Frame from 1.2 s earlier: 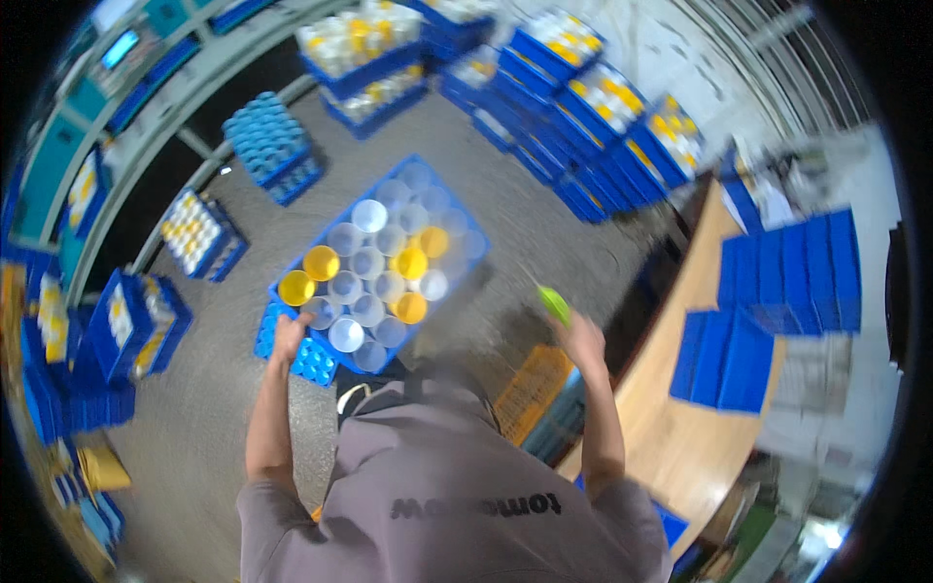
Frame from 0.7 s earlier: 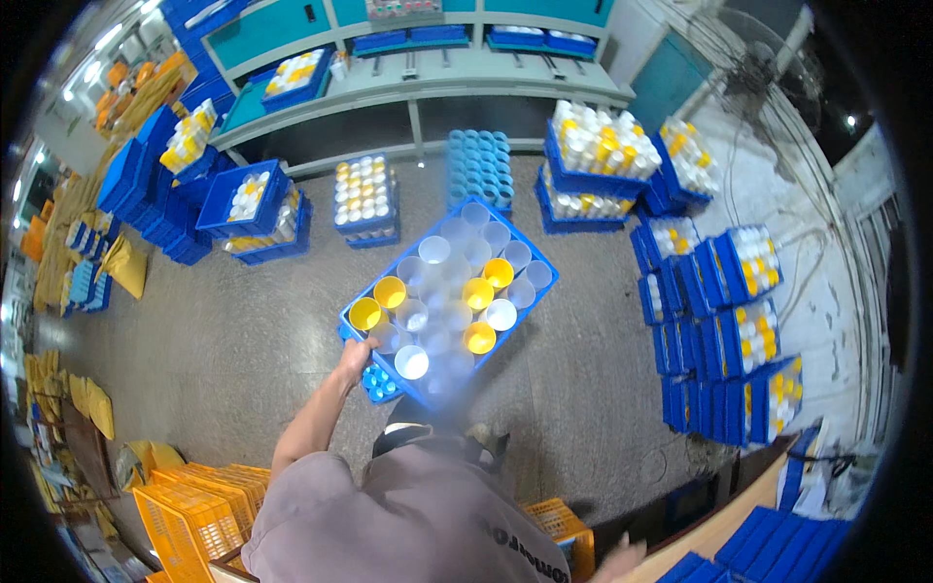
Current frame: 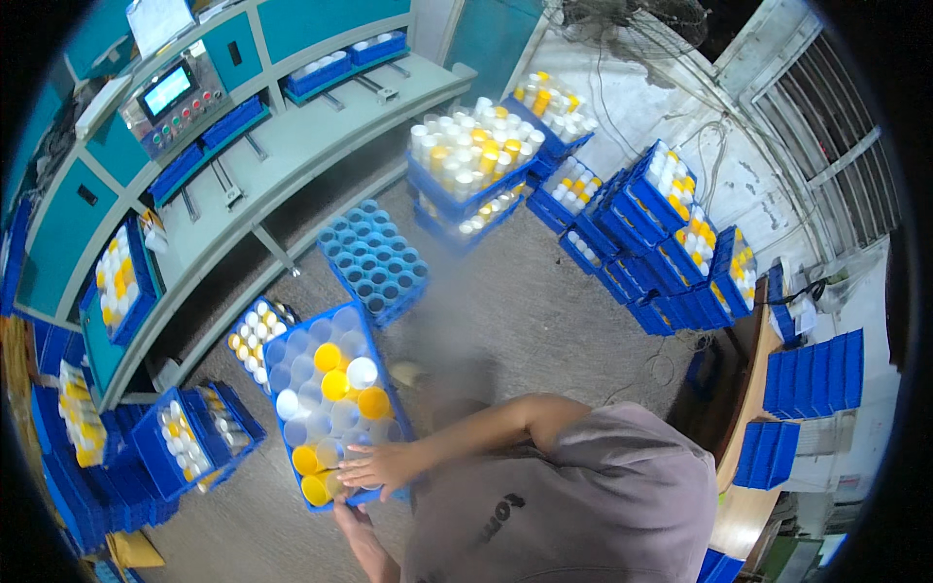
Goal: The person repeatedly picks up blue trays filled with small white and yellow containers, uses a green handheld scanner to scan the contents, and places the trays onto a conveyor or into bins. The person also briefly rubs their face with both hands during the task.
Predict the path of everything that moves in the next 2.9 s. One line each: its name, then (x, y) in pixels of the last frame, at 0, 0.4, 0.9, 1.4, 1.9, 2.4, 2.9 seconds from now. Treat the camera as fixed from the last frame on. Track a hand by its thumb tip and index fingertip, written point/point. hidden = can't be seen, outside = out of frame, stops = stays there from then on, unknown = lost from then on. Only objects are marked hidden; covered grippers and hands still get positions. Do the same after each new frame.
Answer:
blue tray of translucent, white and yellow containers: (337, 404) (191, 437) (103, 412) (103, 369) (97, 335) stops
left hand: (339, 490)/(338, 479) (226, 499)/(229, 489) (135, 470)/(138, 467) (121, 419)/(113, 410) (107, 371)/(110, 370) (226, 434)/(228, 433) (200, 362)/(199, 368)
right hand: (385, 501)/(346, 482) (279, 349)/(270, 326) (261, 354)/(261, 337) (235, 386)/(243, 372) (257, 416)/(274, 409) (255, 362)/(269, 357) (184, 157)/(181, 145)

